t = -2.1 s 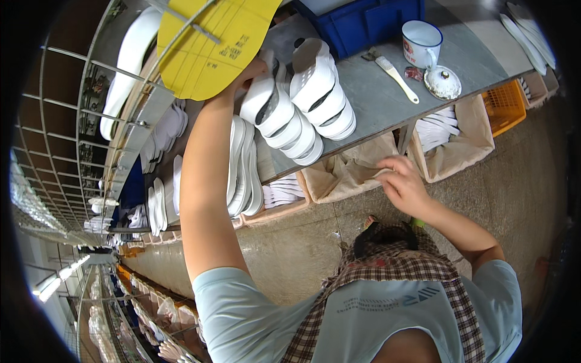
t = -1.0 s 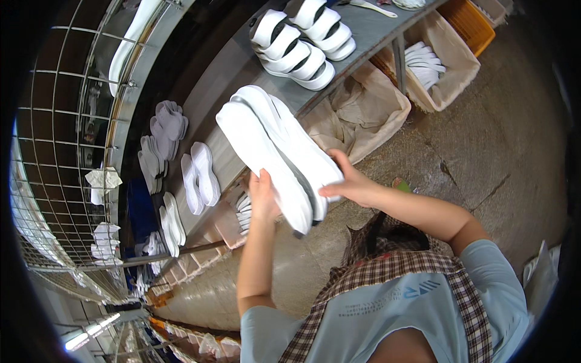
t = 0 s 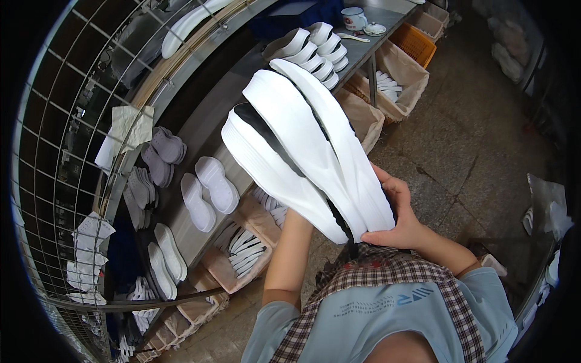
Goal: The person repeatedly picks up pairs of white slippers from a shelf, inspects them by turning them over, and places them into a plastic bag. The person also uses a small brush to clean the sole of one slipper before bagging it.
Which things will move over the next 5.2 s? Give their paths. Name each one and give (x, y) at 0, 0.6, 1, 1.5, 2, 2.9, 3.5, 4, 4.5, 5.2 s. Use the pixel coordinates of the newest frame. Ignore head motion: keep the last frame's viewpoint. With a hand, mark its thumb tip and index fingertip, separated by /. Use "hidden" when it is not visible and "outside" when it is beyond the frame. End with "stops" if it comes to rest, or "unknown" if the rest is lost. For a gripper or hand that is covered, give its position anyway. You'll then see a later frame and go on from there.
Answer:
stack of thick white soles with black bottoms: (307, 152) (294, 158) (299, 153) (298, 155) (287, 157) (286, 120) stops
stack of pale lavender soles: (156, 166) (156, 166) (156, 166) (156, 166) (156, 166) (156, 166) (156, 166) (157, 163) (170, 241) (252, 278)
left hand: (304, 155)/(316, 145) (302, 156)/(312, 147) (304, 153)/(314, 144) (306, 157)/(313, 147) (304, 160)/(308, 147) (247, 192)/(234, 182) (162, 211)/(156, 213) (162, 178)/(165, 181) (176, 269)/(181, 257) (247, 284)/(253, 262)
right hand: (363, 240)/(378, 185) (347, 249)/(364, 197) (352, 239)/(368, 197) (354, 233)/(368, 196) (344, 231)/(352, 183) (328, 116)/(312, 122) (349, 131)/(340, 142) (329, 245)/(326, 249) (255, 261)/(256, 253) (256, 315)/(272, 281)

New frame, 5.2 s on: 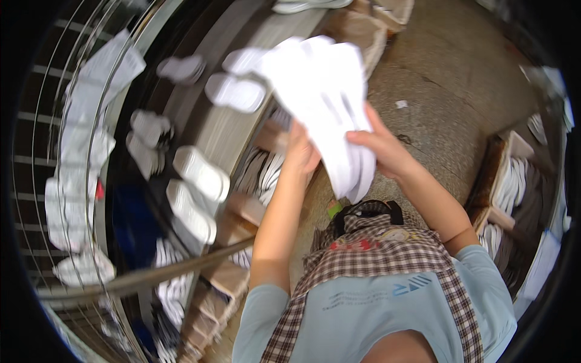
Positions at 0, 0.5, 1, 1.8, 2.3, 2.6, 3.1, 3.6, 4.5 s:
stack of pale lavender soles: (322, 109) (303, 115) (296, 113) (304, 98) (301, 111) (292, 125) (306, 148) (296, 137) (305, 131)
left hand: (320, 113)/(317, 99) (290, 119)/(304, 105) (293, 117)/(305, 104) (298, 125)/(291, 102) (300, 127)/(290, 99) (305, 129)/(294, 99) (291, 98)/(290, 80) (281, 111)/(328, 106) (298, 104)/(339, 106)
right hand: (353, 132)/(351, 98) (318, 123)/(318, 104) (307, 146)/(315, 101) (330, 167)/(334, 108) (333, 167)/(341, 111) (339, 161)/(343, 106) (343, 148)/(335, 131) (410, 151)/(386, 122) (388, 157)/(376, 134)

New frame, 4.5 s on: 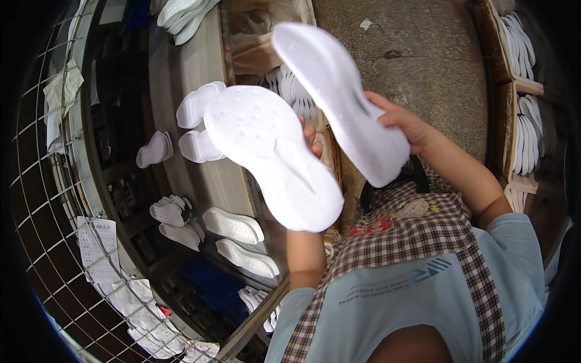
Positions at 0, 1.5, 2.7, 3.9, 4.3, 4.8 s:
stack of pale lavender soles: (272, 159) (332, 121) (293, 97) (267, 92) (267, 92) hidden
short pile of pale lavender soles: (200, 146) (223, 155) hidden hidden hidden hidden
left hand: (247, 138)/(289, 102) (280, 198)/(262, 192) (293, 102)/(269, 99) (331, 121)/(322, 106) (159, 153)/(162, 161) (160, 159)/(165, 156)
right hand: (375, 126)/(350, 99) (344, 111)/(332, 104) (327, 105)/(332, 74) (386, 126)/(386, 120) (402, 120)/(402, 117) (368, 127)/(369, 124)

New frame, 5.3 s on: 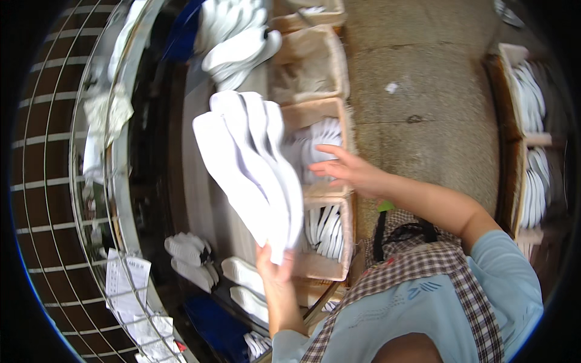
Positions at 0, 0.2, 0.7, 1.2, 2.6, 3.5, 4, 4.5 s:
stack of pale lavender soles: (252, 168) (341, 146) (381, 153) (388, 162) (362, 205) (357, 200) (411, 155) (393, 179)
left hand: (266, 242)/(267, 221) (352, 229)/(332, 194) (364, 159)/(369, 128) (379, 154)/(395, 139) (338, 202)/(361, 162) (347, 195)/(362, 162) (321, 194)/(345, 157) (376, 171)/(358, 158)
right hand: (328, 168)/(319, 149) (386, 155)/(363, 123) (423, 200)/(411, 122) (424, 146)/(407, 123) (465, 146)/(426, 142) (451, 157)/(420, 151) (441, 156)/(410, 156) (418, 169)/(392, 156)

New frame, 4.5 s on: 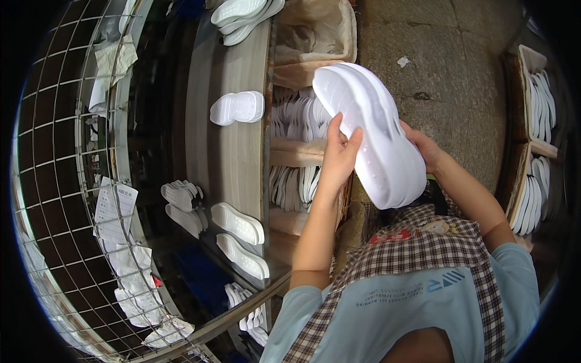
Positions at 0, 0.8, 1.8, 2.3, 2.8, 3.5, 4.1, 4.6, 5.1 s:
stack of pale lavender soles: (372, 136) (377, 115) (289, 119) (287, 107) (292, 105) (292, 105) hidden hidden hidden
short pile of pale lavender soles: (237, 108) (362, 112) hidden hidden hidden hidden hidden hidden hidden
stack of white soles with black treads: (182, 194) (182, 194) (182, 194) (182, 194) (182, 194) (182, 194) (191, 188) (195, 171) (373, 222)
left hand: (359, 128)/(345, 114) (397, 188)/(391, 170) (288, 141)/(271, 137) (294, 112)/(279, 104) (323, 113)/(307, 105) (215, 221)/(223, 217) (197, 192)/(201, 187) (201, 185)/(206, 180) (358, 276)/(360, 245)
right hand: (402, 133)/(381, 118) (391, 111)/(373, 119) (444, 169)/(445, 173) (436, 202)/(436, 206) (428, 184)/(427, 186) (464, 177)/(465, 178) (415, 224)/(420, 219) (357, 188)/(359, 182) (413, 241)/(385, 210)

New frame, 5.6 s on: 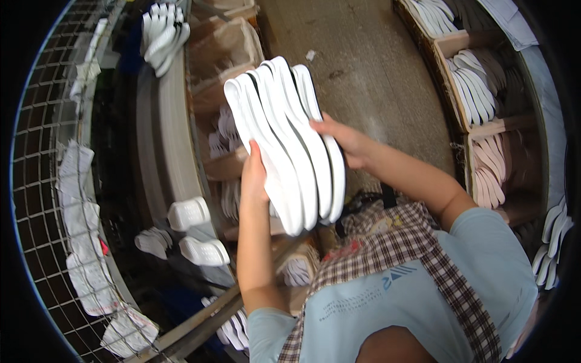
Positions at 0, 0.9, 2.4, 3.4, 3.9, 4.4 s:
stack of white soles with black treads: (286, 143) (299, 174) (247, 158) (264, 178) (243, 206) (240, 209)
left hand: (252, 139)/(276, 132) (285, 174)/(302, 169) (254, 176)/(247, 164) (259, 182)/(261, 165) (240, 194)/(242, 166) (239, 194)/(241, 162)
right hand: (309, 120)/(298, 120) (308, 149)/(305, 157) (291, 182)/(277, 130) (302, 181)/(299, 165) (307, 126)/(289, 136) (313, 140)/(292, 155)

